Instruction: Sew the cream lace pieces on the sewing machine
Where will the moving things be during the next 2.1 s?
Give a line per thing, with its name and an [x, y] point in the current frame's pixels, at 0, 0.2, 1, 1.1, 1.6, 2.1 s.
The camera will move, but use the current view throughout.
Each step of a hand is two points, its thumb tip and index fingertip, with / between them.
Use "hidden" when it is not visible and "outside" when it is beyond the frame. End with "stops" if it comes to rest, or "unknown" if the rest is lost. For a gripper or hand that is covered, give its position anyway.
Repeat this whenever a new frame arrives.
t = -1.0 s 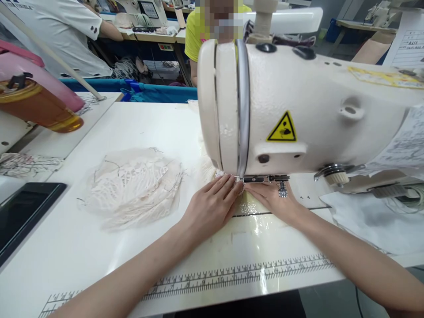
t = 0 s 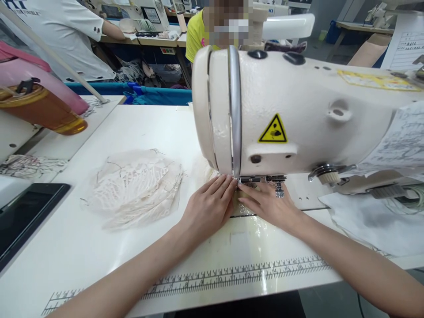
sheer cream lace piece: [131, 183] [131, 183] [131, 183] [131, 183] [138, 185] [121, 173]
left hand: [234, 198]/[238, 184] [234, 198]/[237, 183] [233, 197]/[235, 181] [233, 199]/[235, 182] [150, 183]/[143, 168] [73, 176]/[127, 174]
right hand: [242, 199]/[241, 184] [241, 198]/[241, 183] [248, 189]/[248, 186] [249, 188]/[248, 186] stops

